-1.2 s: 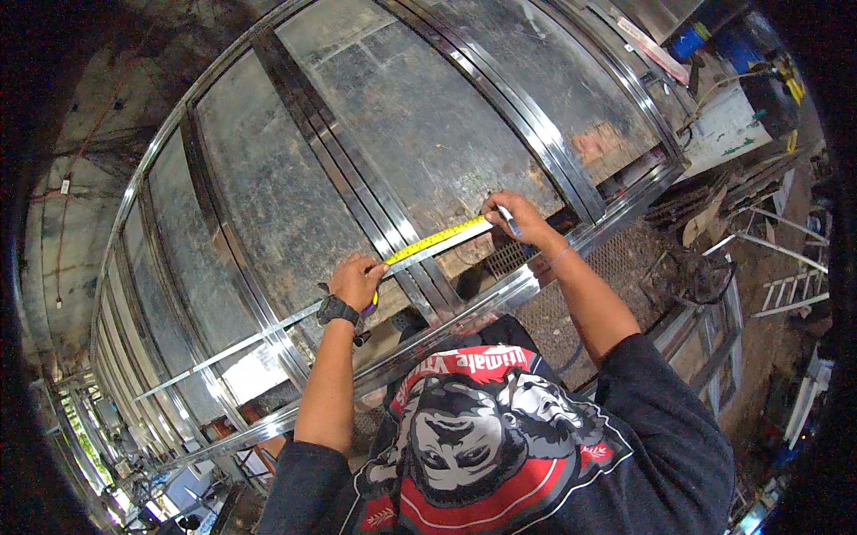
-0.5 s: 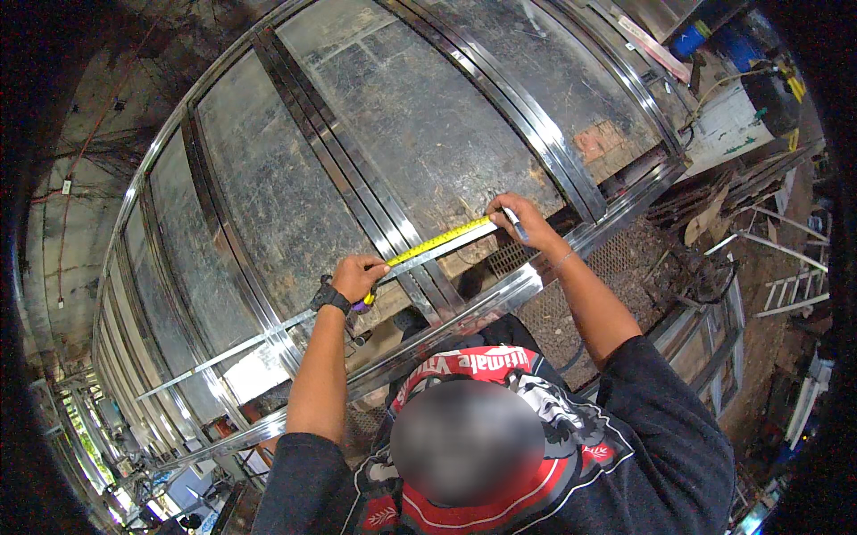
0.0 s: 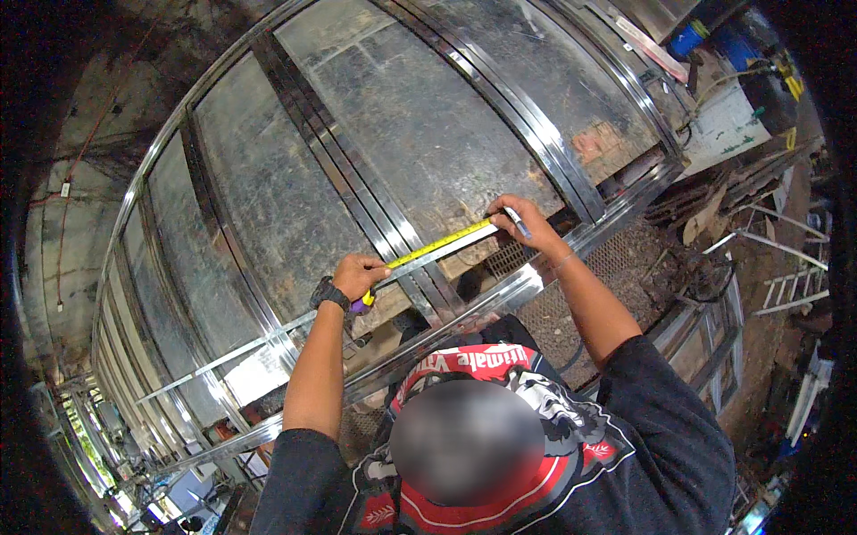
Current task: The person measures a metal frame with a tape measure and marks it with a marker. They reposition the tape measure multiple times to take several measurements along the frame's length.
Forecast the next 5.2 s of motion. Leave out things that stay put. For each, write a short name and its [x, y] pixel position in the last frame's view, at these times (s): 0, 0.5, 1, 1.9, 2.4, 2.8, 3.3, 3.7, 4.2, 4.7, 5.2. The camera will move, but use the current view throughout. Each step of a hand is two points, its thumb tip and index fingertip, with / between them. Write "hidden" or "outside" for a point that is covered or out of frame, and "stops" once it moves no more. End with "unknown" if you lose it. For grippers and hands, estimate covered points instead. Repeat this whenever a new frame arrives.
white marker with dark cap: [517, 222] [551, 236] [517, 272] [486, 275] [488, 274] [490, 270] [486, 260] [501, 253] [494, 290] [478, 265] [478, 265]
right hand: [493, 221]/[493, 213] [525, 209]/[524, 198] [495, 252]/[498, 242] [467, 258]/[470, 247] [468, 259]/[470, 249] [459, 258]/[465, 250] [457, 255]/[467, 251] [465, 246]/[474, 247] [468, 274]/[474, 267] [448, 260]/[458, 257] [449, 260]/[457, 256]

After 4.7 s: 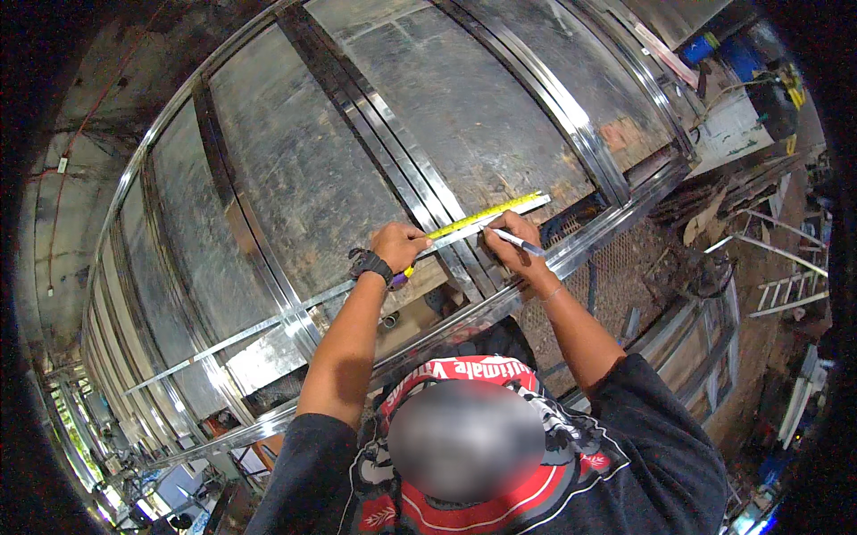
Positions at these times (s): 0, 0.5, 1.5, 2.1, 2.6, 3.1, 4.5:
white marker with dark cap: [517, 241] [516, 241] [502, 244] [494, 248] [489, 251] [492, 249] [506, 227]
right hand: [487, 234]/[496, 232] [488, 235]/[495, 231] [475, 237]/[483, 233] [467, 243]/[474, 239] [463, 245]/[471, 242] [465, 245]/[472, 241] [490, 223]/[483, 205]

